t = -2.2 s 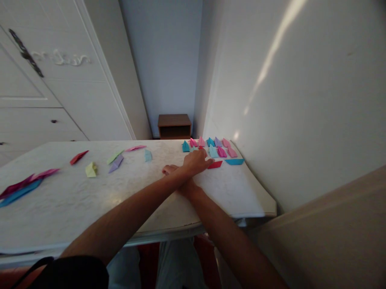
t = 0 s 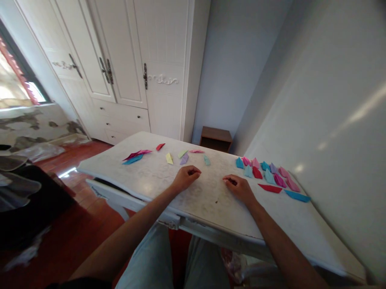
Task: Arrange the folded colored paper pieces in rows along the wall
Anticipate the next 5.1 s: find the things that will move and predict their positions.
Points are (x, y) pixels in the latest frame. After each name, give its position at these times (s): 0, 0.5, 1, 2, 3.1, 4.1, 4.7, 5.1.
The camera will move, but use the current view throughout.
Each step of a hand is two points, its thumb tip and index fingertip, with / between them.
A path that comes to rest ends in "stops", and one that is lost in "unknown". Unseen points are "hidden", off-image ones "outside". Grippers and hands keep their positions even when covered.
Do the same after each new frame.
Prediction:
light blue folded paper boat: (207, 161) (207, 161) (203, 158) (243, 179) (242, 180) (248, 181) stops
left hand: (199, 175)/(201, 175) (198, 174)/(201, 174) (198, 173)/(202, 173) (198, 168)/(198, 171) (200, 168)/(198, 171) (199, 168)/(198, 171) (184, 170)/(185, 173) (130, 162)/(129, 155)
right hand: (226, 180)/(222, 180) (213, 170)/(215, 162) (210, 157)/(208, 160) (254, 176)/(252, 181) (239, 186)/(244, 179) (227, 192)/(227, 195) (226, 193)/(227, 198) (226, 194)/(226, 198)

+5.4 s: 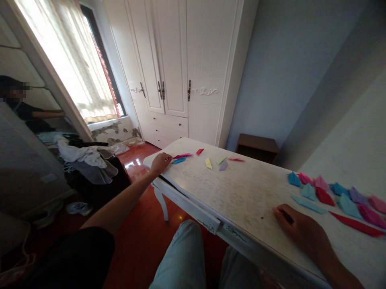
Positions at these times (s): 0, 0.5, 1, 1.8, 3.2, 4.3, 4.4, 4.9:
magenta folded paper boat: (179, 157) (204, 163) (276, 183) outside outside outside stops
left hand: (173, 158)/(173, 160) (196, 157)/(194, 162) (266, 173)/(261, 177) outside outside (294, 204)/(289, 204) (264, 193)/(260, 193) (216, 179)/(212, 180)
right hand: (275, 211)/(276, 216) (274, 210)/(276, 215) (275, 208)/(275, 212) (276, 209)/(270, 204) (269, 208)/(269, 207) unknown

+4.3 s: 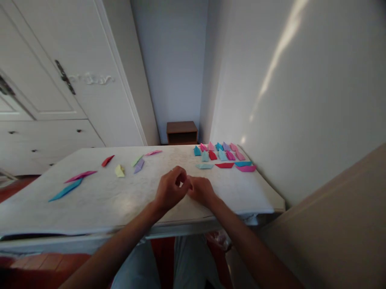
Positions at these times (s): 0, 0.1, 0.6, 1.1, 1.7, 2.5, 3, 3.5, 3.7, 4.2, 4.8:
lavender folded paper boat: (139, 166) (139, 166) (139, 166) (139, 166) (138, 168) (137, 182) (135, 181) (127, 189) (131, 188) (128, 180) (182, 180)
left hand: (187, 179)/(184, 181) (168, 181)/(165, 184) (122, 193)/(117, 196) (115, 194)/(110, 197) (113, 190)/(108, 195) (115, 190)/(109, 195) (114, 189)/(108, 195) (120, 190)/(113, 195) (118, 189)/(112, 195) (115, 188)/(108, 195) (119, 190)/(111, 194)

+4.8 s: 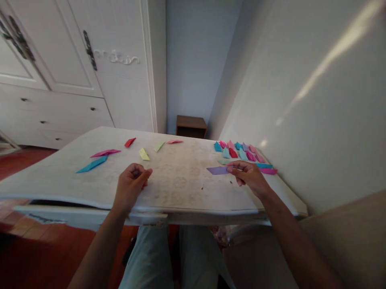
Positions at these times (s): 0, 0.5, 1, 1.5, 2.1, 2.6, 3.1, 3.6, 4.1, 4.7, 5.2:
lavender folded paper boat: (218, 170) (246, 173) (241, 170) (241, 167) (245, 168) stops
yellow folded paper boat: (144, 154) (144, 154) (144, 154) (144, 154) (144, 154) (144, 154) (143, 156) (144, 155) (144, 155) (153, 155) (219, 158)
left hand: (152, 170)/(144, 174) (156, 169)/(145, 172) (155, 170)/(145, 172) (155, 170)/(144, 172) (154, 170)/(144, 173) (154, 166)/(146, 170) (146, 163)/(143, 151) (145, 161)/(149, 149) (143, 160)/(141, 154) (146, 155)/(147, 154) (210, 158)/(207, 158)
right hand: (228, 168)/(226, 166) (258, 171)/(256, 168) (242, 178)/(242, 171) (241, 174)/(242, 168) (239, 176)/(238, 167) (222, 183)/(219, 185) stops

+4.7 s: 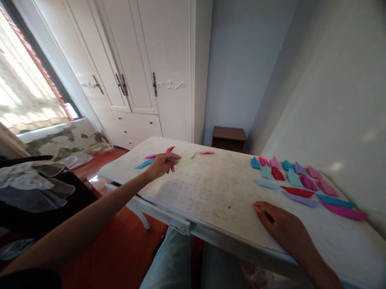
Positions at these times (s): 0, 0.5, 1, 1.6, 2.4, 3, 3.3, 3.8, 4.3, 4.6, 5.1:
yellow folded paper boat: (185, 162) (252, 175) (268, 189) (273, 189) (273, 188) (267, 187) stops
pink folded paper boat: (206, 153) (206, 153) (206, 153) (206, 153) (206, 153) (206, 153) (206, 153) (206, 153) (206, 155) (205, 156) (228, 173)
left hand: (180, 162)/(181, 161) (241, 173)/(237, 174) (261, 185)/(257, 183) (267, 191)/(266, 187) (266, 191)/(268, 187) (226, 181)/(225, 180) (193, 184)/(186, 186) (190, 179)/(185, 182) (188, 174)/(184, 177) stops
right hand: (257, 209)/(253, 206) (257, 207)/(252, 206) (257, 207)/(252, 208) (257, 207)/(257, 213) (257, 207)/(257, 213) (259, 208)/(254, 208) (257, 209)/(253, 208) (211, 162)/(208, 154) unknown

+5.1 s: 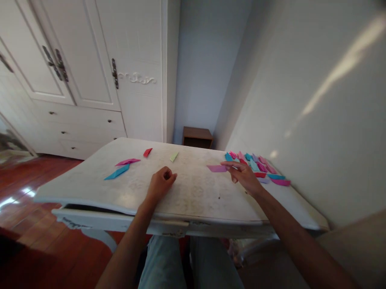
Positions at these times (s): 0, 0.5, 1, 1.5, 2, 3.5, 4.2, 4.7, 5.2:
pink folded paper boat: (217, 169) (278, 193) (277, 191) (283, 189) (283, 187) (287, 189) stops
light green folded paper boat: (174, 157) (174, 157) (174, 157) (174, 157) (174, 157) (176, 155) (217, 159) (271, 171) (266, 186)
right hand: (226, 167)/(220, 164) (289, 192)/(280, 189) (288, 196)/(281, 183) (282, 196)/(277, 189) (281, 196)/(277, 186) (235, 191)/(230, 191) (235, 192)/(229, 191) (234, 191)/(231, 193) (235, 192)/(232, 194)

